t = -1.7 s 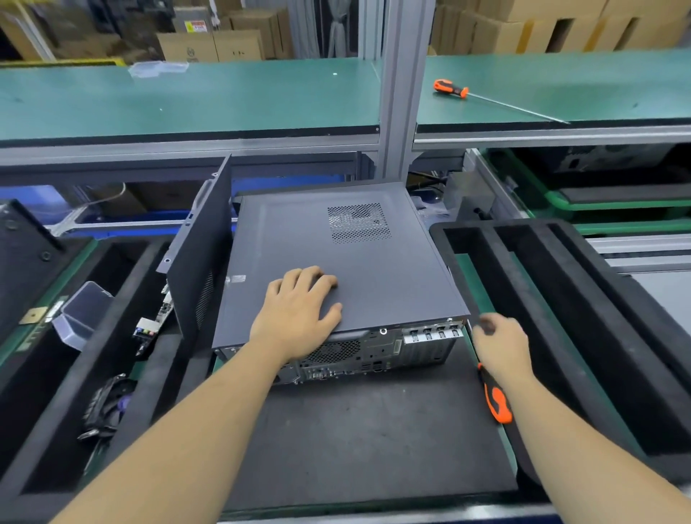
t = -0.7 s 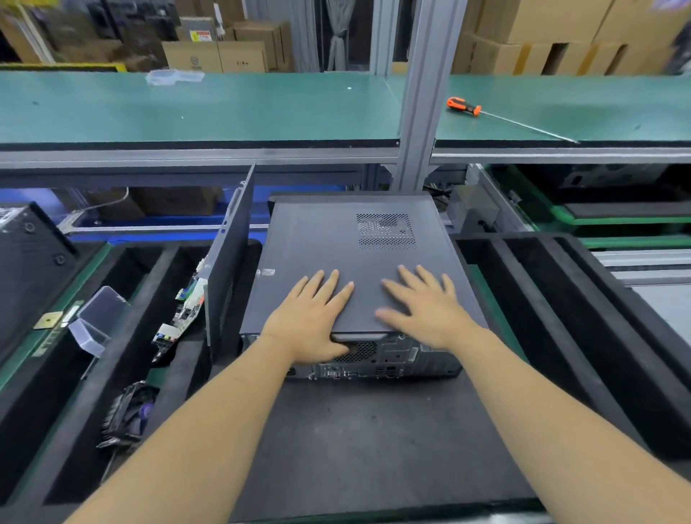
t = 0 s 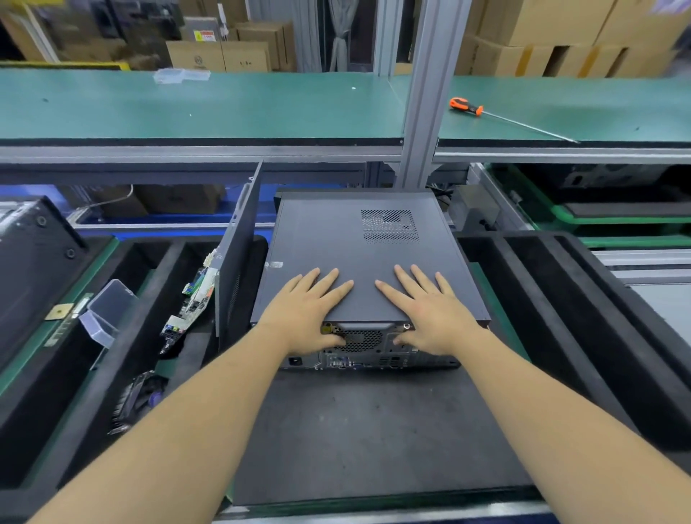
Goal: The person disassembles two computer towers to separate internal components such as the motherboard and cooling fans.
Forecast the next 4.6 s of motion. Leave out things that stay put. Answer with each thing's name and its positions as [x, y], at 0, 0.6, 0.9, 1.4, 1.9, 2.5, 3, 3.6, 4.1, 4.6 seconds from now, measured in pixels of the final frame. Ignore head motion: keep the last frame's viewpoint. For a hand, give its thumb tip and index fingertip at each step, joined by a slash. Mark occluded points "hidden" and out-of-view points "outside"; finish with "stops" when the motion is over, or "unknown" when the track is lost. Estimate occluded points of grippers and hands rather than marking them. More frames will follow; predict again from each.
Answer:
blue electric screwdriver: hidden hidden hidden hidden hidden hidden outside [318, 430] [392, 420] [352, 409]
left hand: [349, 338]/[351, 276] [345, 339]/[348, 292] [290, 389]/[298, 357] outside outside outside outside [322, 455]/[323, 444] [407, 386]/[410, 411] [365, 395]/[376, 394]
right hand: [390, 337]/[380, 275] [380, 330]/[364, 281] [318, 363]/[322, 362] [140, 487]/[147, 490] [90, 508]/[99, 509] outside outside [327, 448]/[309, 401] [401, 378]/[382, 382] [344, 388]/[335, 379]

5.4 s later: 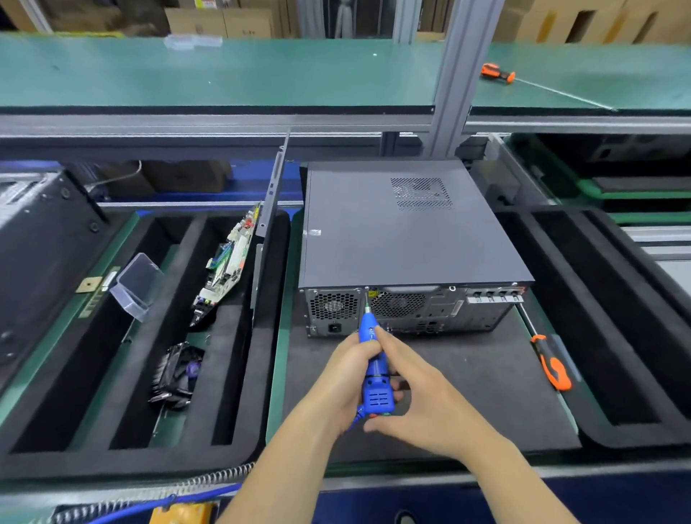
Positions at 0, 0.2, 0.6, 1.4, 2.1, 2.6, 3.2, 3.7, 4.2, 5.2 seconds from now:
blue electric screwdriver: [374, 365] [376, 360] [377, 361] [377, 359] [375, 358] [375, 358] [368, 359] [349, 404] [412, 366] [512, 353]
small silver screw: hidden hidden hidden hidden hidden hidden [366, 294] hidden hidden [401, 373]
left hand: [385, 351]/[390, 347] [387, 347]/[393, 342] [389, 351]/[396, 344] [386, 348]/[395, 340] [389, 343]/[395, 336] [391, 342]/[395, 339] [385, 339]/[387, 341] [369, 385]/[367, 383] [426, 349]/[429, 360] [522, 335]/[529, 347]
right hand: [365, 428]/[373, 327] [366, 420]/[372, 323] [368, 424]/[375, 327] [368, 421]/[374, 323] [367, 423]/[374, 318] [369, 417]/[375, 321] [364, 289]/[359, 300] [386, 335]/[381, 346] [436, 359]/[422, 354] [511, 409]/[512, 308]

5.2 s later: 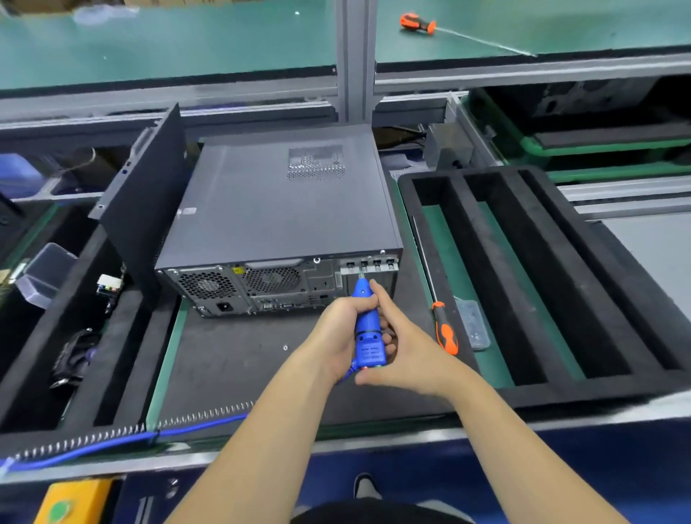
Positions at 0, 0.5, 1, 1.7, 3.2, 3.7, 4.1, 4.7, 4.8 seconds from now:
blue electric screwdriver: [367, 323] [372, 321] [374, 322] [377, 323] [341, 361] [303, 379] [364, 340] [388, 321] [387, 322]
small silver screw: hidden hidden hidden hidden [352, 303] [334, 334] hidden hidden hidden
left hand: [383, 304]/[388, 316] [388, 303]/[392, 311] [389, 306]/[394, 317] [391, 306]/[396, 316] [358, 347]/[358, 349] [319, 361]/[316, 369] [380, 318]/[386, 328] [399, 297]/[412, 304] [399, 298]/[411, 304]
right hand: [354, 379]/[371, 278] [356, 377]/[374, 276] [358, 378]/[378, 281] [363, 376]/[379, 280] [357, 294]/[349, 304] [335, 336]/[339, 333] [380, 298]/[363, 293] [377, 377]/[373, 267] [378, 377]/[370, 269]

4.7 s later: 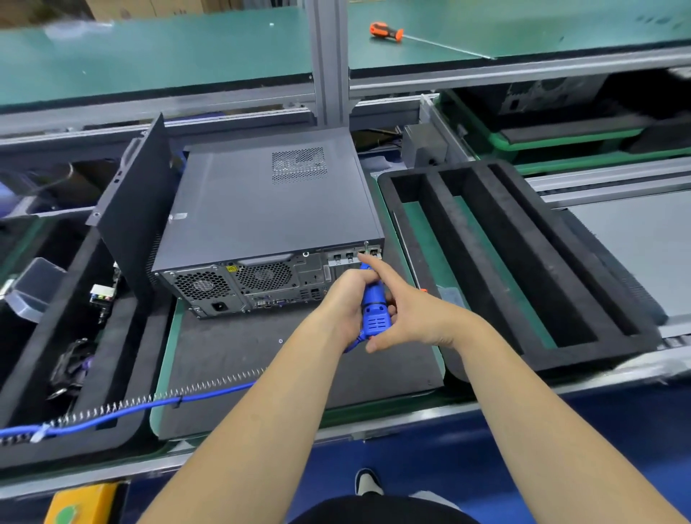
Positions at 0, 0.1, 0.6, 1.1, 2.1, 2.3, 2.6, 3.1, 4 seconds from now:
blue electric screwdriver: [374, 303] [379, 302] [383, 297] [393, 294] [364, 293] [337, 319] [274, 347] [161, 336] [36, 378]
small silver screw: hidden hidden hidden hidden [365, 254] [364, 277] [328, 324] [322, 330] hidden
left hand: [383, 281]/[394, 287] [382, 282]/[394, 287] [383, 286]/[393, 293] [386, 283]/[393, 287] [383, 285]/[384, 291] [371, 317]/[366, 325] [310, 357]/[303, 358] [233, 353]/[215, 344] [159, 363]/[155, 346]
right hand: [366, 353]/[357, 255] [367, 353]/[354, 256] [366, 352]/[358, 259] [376, 343]/[358, 259] [361, 249]/[360, 258] [368, 273]/[364, 282] [325, 329]/[336, 339] [312, 324]/[326, 332] [315, 319]/[324, 333]

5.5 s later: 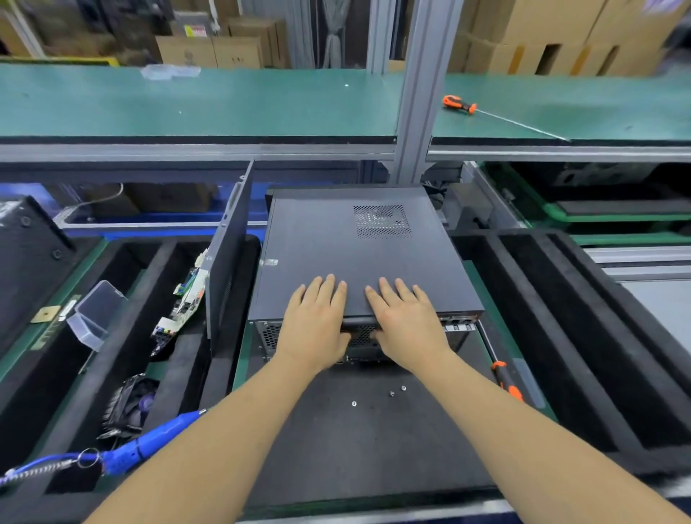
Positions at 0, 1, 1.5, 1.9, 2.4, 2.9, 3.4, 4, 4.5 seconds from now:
gray vented side panel: [357, 252] [359, 258] [357, 251] [371, 173] [574, 47] [659, 185] [606, 265] [615, 288] [619, 280]
left hand: [350, 334]/[342, 283] [332, 336]/[335, 278] [316, 329]/[331, 291] [307, 171]/[339, 131] outside outside/[672, 143] [661, 237]/[671, 221] [606, 246]/[609, 233] [465, 220]/[469, 211]
right hand: [369, 330]/[368, 285] [373, 334]/[370, 279] [372, 320]/[374, 275] [414, 181]/[408, 173] outside outside [669, 217]/[690, 215] [669, 250]/[683, 241] [497, 231]/[499, 241]

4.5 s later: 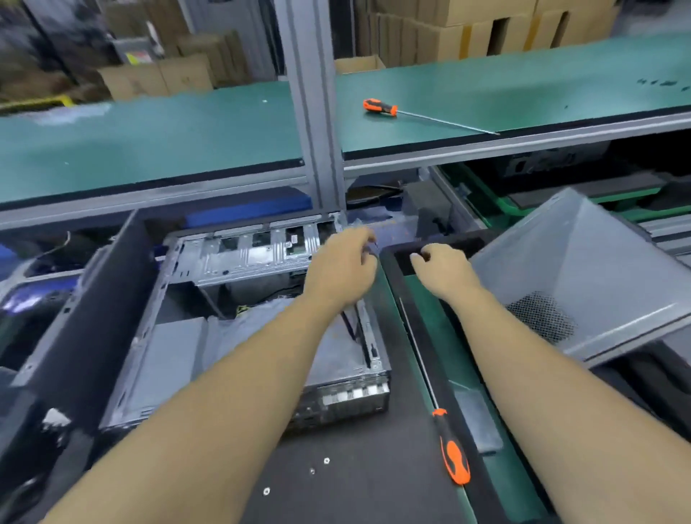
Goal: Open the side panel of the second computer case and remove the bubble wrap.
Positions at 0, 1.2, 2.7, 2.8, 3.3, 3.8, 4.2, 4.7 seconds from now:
orange and black screwdriver: [446, 432] [446, 432] [446, 432] [446, 432] [484, 402] [482, 431] [482, 398] [433, 398]
small silver screw: [267, 491] [267, 491] hidden hidden [494, 418] hidden hidden hidden
small silver screw: [312, 471] [312, 471] hidden hidden [494, 416] hidden hidden hidden
small silver screw: [326, 460] [326, 460] hidden hidden [494, 416] hidden hidden hidden
left hand: [365, 256]/[372, 242] [200, 353]/[182, 334] [328, 460]/[336, 456] [352, 470]/[360, 461] [427, 440]/[431, 441] [437, 436]/[443, 435] [431, 440]/[437, 429] [336, 350]/[340, 348]
right hand: [414, 256]/[422, 266] [319, 367]/[324, 377] [330, 449]/[313, 448] [350, 439]/[337, 444] [502, 395]/[482, 392] [498, 415]/[493, 420] [477, 403]/[478, 400] [430, 404]/[434, 404]

